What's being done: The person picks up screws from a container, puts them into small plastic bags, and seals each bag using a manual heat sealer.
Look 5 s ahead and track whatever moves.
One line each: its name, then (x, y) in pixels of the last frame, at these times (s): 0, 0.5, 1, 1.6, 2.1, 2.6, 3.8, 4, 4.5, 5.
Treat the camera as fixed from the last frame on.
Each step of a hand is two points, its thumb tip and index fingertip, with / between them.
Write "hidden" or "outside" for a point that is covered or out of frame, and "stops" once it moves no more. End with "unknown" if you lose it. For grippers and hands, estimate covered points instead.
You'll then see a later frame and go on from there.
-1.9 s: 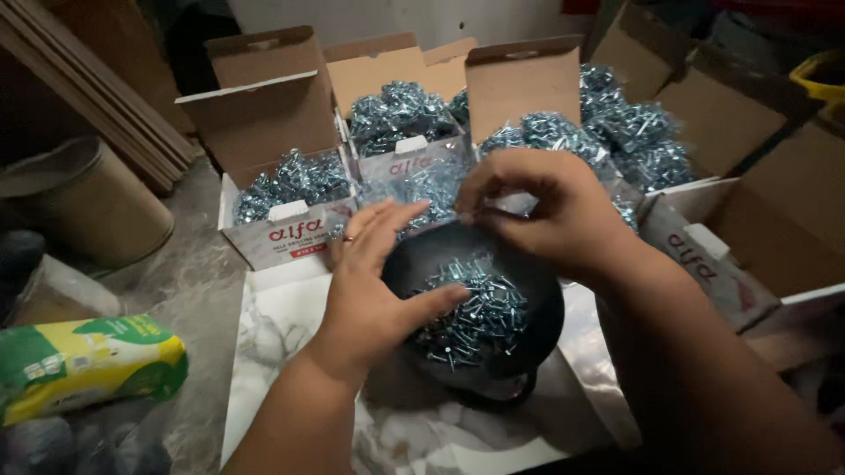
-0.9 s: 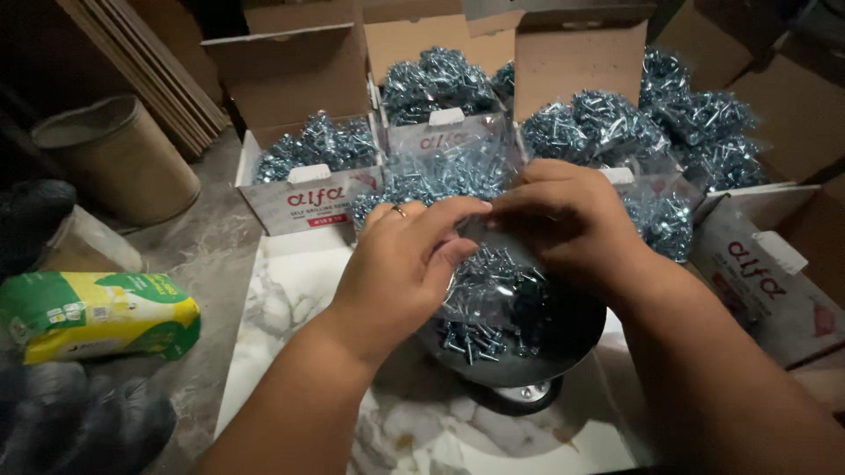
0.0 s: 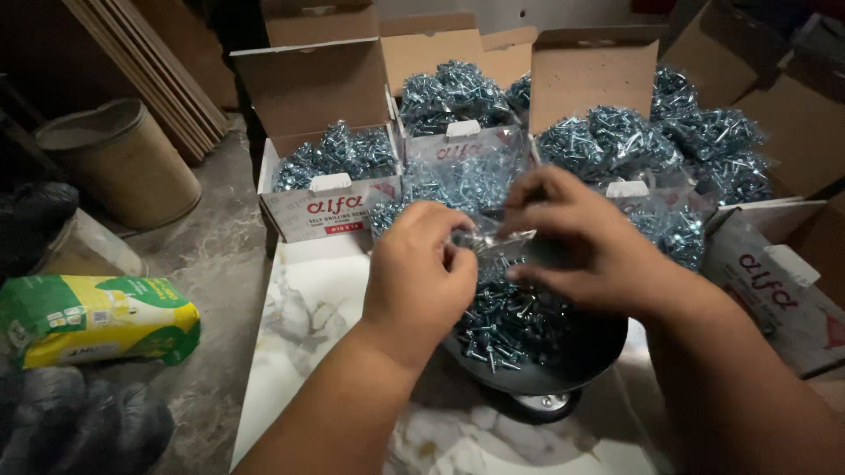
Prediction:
small clear plastic bag: (486, 248) (479, 263) (491, 264) (500, 262) (496, 279) (491, 280) (510, 275) (511, 274) (514, 276) (517, 278)
bunch of loose silver screws: (510, 323) (510, 323) (520, 320) (553, 296) (521, 261) (511, 258) (519, 340) (525, 338) (526, 337) (549, 266)
left hand: (450, 252)/(470, 231) (454, 269)/(484, 245) (453, 272)/(476, 249) (467, 253)/(484, 238) (488, 288)/(491, 279) (490, 290)/(507, 278) (484, 271)/(527, 250) (494, 267)/(525, 250) (486, 277)/(528, 253) (493, 276)/(535, 249)
right hand: (509, 278)/(496, 240) (530, 365)/(494, 288) (557, 348)/(504, 298) (574, 303)/(541, 305) (526, 287)/(512, 274) (501, 283)/(498, 275) (563, 362)/(513, 304) (567, 348)/(510, 307) (567, 342)/(555, 325) (549, 276)/(542, 267)

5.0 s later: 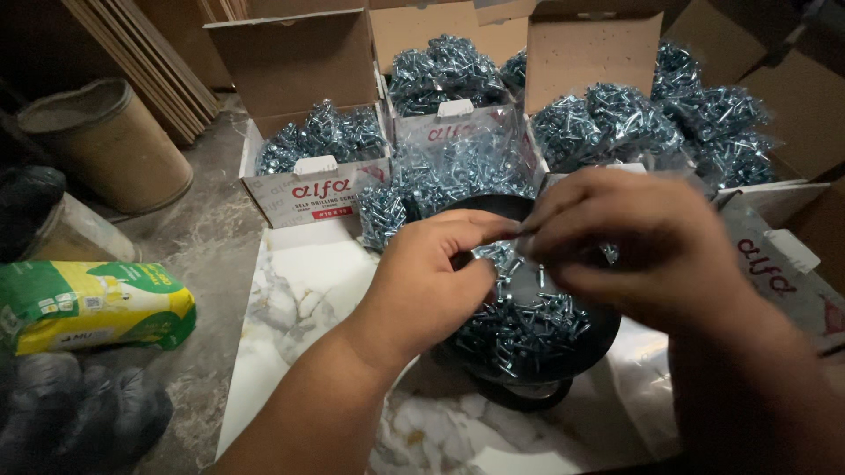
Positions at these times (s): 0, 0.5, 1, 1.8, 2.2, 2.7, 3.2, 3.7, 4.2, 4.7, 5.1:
small clear plastic bag: (506, 265) (495, 259) (500, 259) (498, 258) (499, 261) (492, 260) (498, 258) (501, 260) (502, 262) (495, 264) (492, 253)
bunch of loose silver screws: (539, 253) (499, 250) (515, 335) (508, 332) (520, 254) (495, 251) (512, 331) (510, 333) (535, 251) (491, 247) (505, 337)
left hand: (480, 263)/(526, 235) (474, 264)/(518, 235) (478, 259)/(514, 223) (474, 261)/(512, 222) (484, 261)/(518, 224) (475, 265)/(520, 236) (474, 265)/(513, 222) (474, 264)/(516, 225) (482, 260)/(518, 227) (478, 263)/(520, 234) (475, 262)/(511, 219)
right hand: (538, 263)/(531, 254) (496, 269)/(493, 247) (535, 343)/(518, 344) (562, 328)/(568, 329) (519, 297)/(515, 266) (497, 266)/(488, 237) (544, 380)/(515, 293) (557, 344)/(536, 341) (537, 276)/(523, 255) (495, 257)/(497, 242) (557, 331)/(531, 311)

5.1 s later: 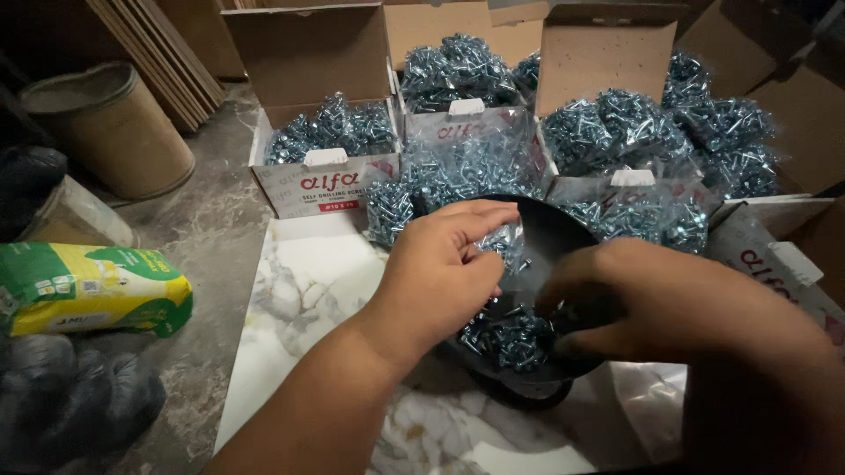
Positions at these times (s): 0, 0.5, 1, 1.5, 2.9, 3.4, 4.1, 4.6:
bunch of loose silver screws: (510, 335) (511, 336) (524, 324) (507, 248) (502, 341) (536, 317) (508, 244) (505, 247)
left hand: (485, 259)/(521, 218) (485, 261)/(524, 220) (483, 263)/(522, 223) (488, 258)/(529, 241) (484, 260)/(523, 220) (484, 262)/(522, 222) (485, 261)/(524, 234) (485, 264)/(535, 223)
right hand: (562, 331)/(537, 311) (542, 358)/(491, 308) (579, 330)/(536, 333) (509, 263)/(508, 242) (555, 366)/(496, 314) (579, 315)/(553, 313) (510, 259)/(505, 232) (505, 246)/(516, 227)

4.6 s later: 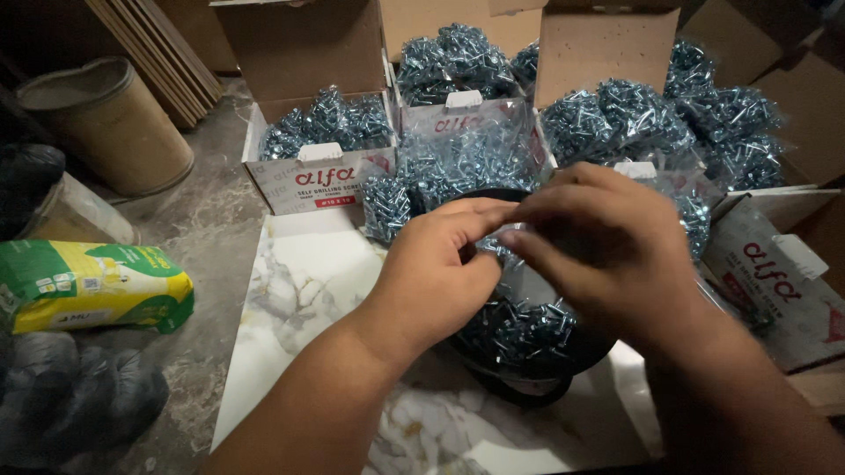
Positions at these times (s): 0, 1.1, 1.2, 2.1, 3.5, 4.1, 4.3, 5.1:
small clear plastic bag: (503, 257) (508, 255) (505, 255) (482, 207) (509, 259) (505, 260) (508, 260) (498, 260)
bunch of loose silver screws: (499, 241) (554, 259) (526, 239) (488, 323) (567, 262) (503, 246) (502, 244) (491, 244)
left hand: (481, 259)/(532, 217) (480, 257)/(522, 222) (489, 252)/(531, 231) (462, 208)/(480, 143) (487, 263)/(535, 213) (479, 266)/(542, 234) (491, 264)/(545, 239) (496, 253)/(534, 216)
right hand: (500, 240)/(511, 221) (547, 271)/(549, 260) (524, 263)/(527, 243) (482, 303)/(469, 251) (590, 278)/(566, 276) (509, 250)/(516, 229) (514, 240)/(517, 238) (504, 251)/(501, 235)

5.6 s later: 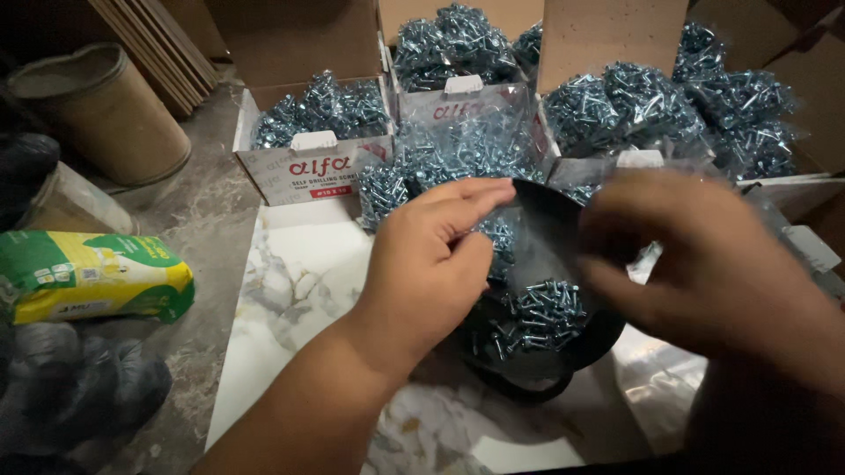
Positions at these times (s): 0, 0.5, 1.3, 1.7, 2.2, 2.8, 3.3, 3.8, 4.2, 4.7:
small clear plastic bag: (499, 240) (524, 250) (517, 252) (511, 250) (507, 230) (498, 207) (519, 240) (518, 241) (516, 241) (508, 251)
bunch of loose silver screws: (539, 317) (527, 318) (542, 211) (506, 222) (525, 325) (525, 335) (525, 340) (551, 310) (547, 222) (504, 232)
left hand: (471, 238)/(515, 200) (489, 254)/(541, 213) (491, 247)/(545, 210) (496, 241)/(540, 218) (479, 236)/(525, 176) (473, 226)/(510, 155) (484, 251)/(541, 197) (485, 252)/(539, 199) (488, 256)/(544, 202) (482, 251)/(543, 201)
right hand: (586, 267)/(600, 268) (572, 326)/(522, 316) (556, 256)/(540, 233) (513, 236)/(509, 209) (514, 238)/(531, 232) (494, 349)/(452, 288) (549, 357)/(516, 323) (559, 341)/(570, 335) (550, 265)/(547, 248) (516, 239)/(507, 239)

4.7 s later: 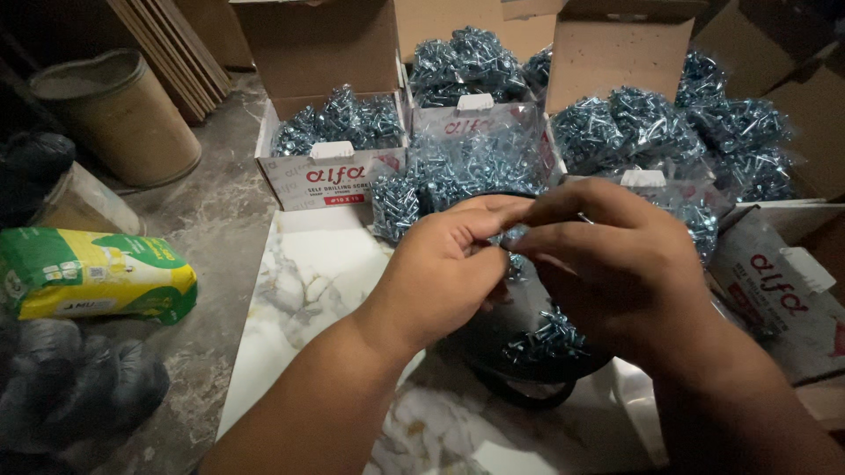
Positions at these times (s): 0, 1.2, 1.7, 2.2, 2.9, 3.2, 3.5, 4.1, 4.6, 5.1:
bunch of loose silver screws: (514, 243) (549, 303) (500, 239) (511, 240) (529, 316) (534, 338) (544, 324) (506, 244) (508, 238) (531, 331)
left hand: (491, 260)/(550, 215) (493, 259)/(543, 211) (498, 256)/(533, 254) (492, 266)/(546, 213) (493, 257)/(540, 207) (490, 260)/(536, 205) (493, 260)/(541, 207) (494, 263)/(550, 235) (514, 245)/(538, 241) (485, 256)/(530, 201)
right hand: (525, 249)/(517, 249) (568, 313)/(549, 311) (514, 256)/(505, 239) (516, 247)/(519, 235) (528, 366)/(526, 328) (566, 351)/(528, 329) (582, 327)/(555, 338) (512, 246)/(509, 231) (515, 243)/(514, 207) (538, 375)/(497, 314)

